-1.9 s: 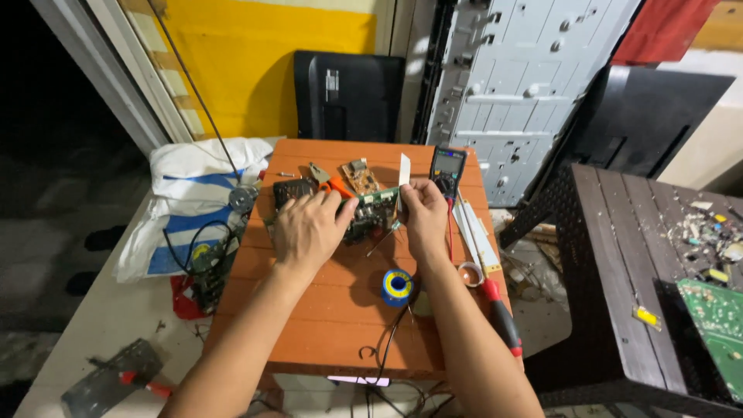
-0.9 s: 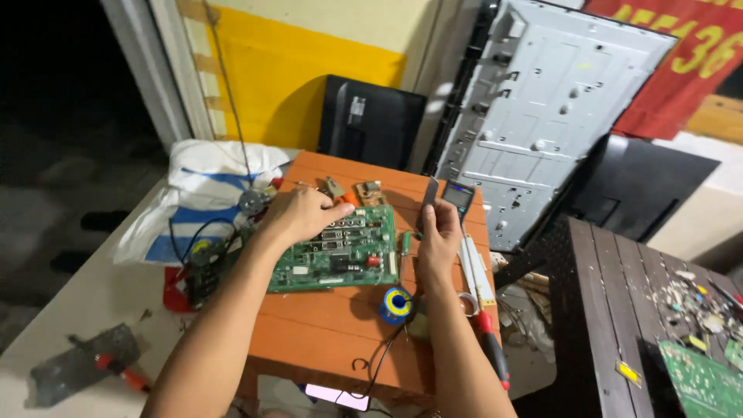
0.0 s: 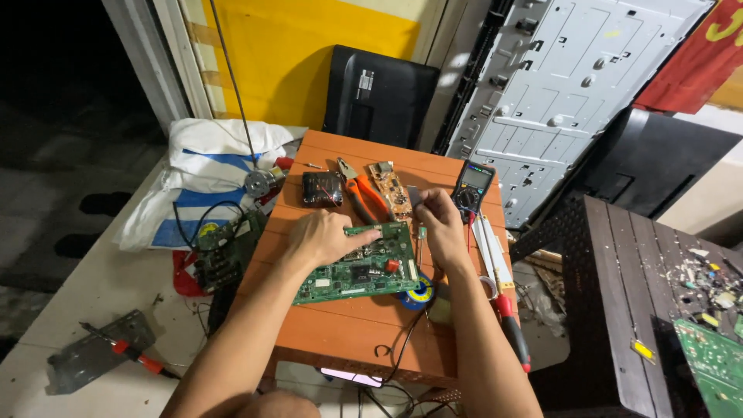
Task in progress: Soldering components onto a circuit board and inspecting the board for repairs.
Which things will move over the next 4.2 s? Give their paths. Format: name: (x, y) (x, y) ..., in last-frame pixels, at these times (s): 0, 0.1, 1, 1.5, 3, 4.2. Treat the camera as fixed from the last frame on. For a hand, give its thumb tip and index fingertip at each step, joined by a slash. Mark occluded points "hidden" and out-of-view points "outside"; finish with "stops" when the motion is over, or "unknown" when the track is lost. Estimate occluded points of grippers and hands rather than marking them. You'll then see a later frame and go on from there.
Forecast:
green circuit board with connectors: (348, 265) (350, 263) (345, 266) (352, 265) (354, 271) (356, 224)
thin metal blade: (414, 197) (418, 196) hidden hidden hidden (444, 211)
left hand: (377, 235)/(336, 244) (377, 236)/(335, 245) (375, 233)/(335, 244) (377, 237)/(337, 246) (379, 241)/(339, 248) (369, 228)/(345, 207)
right hand: (418, 206)/(418, 197) (426, 204)/(425, 198) (409, 236)/(410, 232) (419, 235)/(414, 231) (416, 218)/(415, 214) (446, 219)/(447, 219)

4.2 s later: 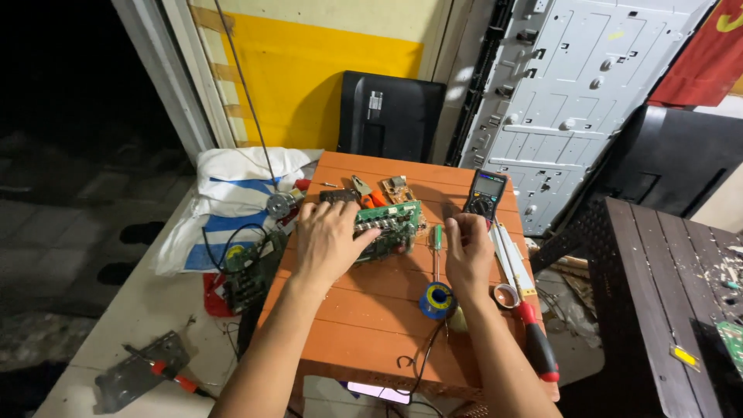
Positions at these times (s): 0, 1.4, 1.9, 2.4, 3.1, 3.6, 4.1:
green circuit board with connectors: (365, 231) hidden (342, 274) (362, 268) (349, 264) (352, 251) (351, 256)
thin metal blade: (449, 214) (455, 219) (442, 212) (437, 211) (451, 207) (413, 214) (390, 222)
right hand: (452, 221)/(454, 221) (456, 229)/(464, 228) (444, 224)/(449, 224) (440, 218)/(442, 221) (459, 212)/(455, 218) (416, 222)/(418, 217) (397, 229)/(398, 223)

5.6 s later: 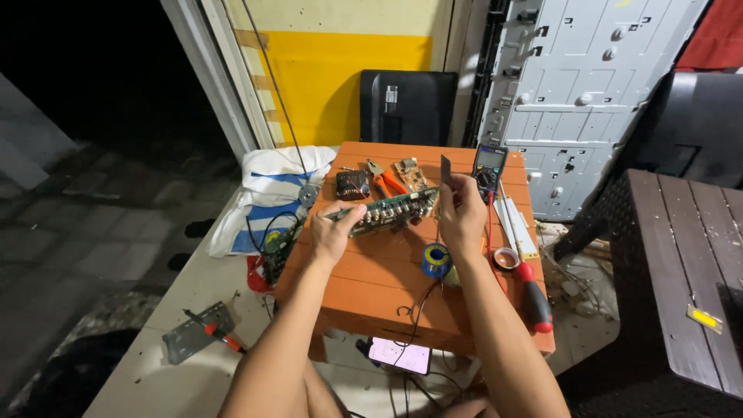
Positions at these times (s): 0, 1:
thin metal blade: (446, 171) (400, 178)
right hand: (443, 185)/(447, 177) (410, 193)/(403, 169)

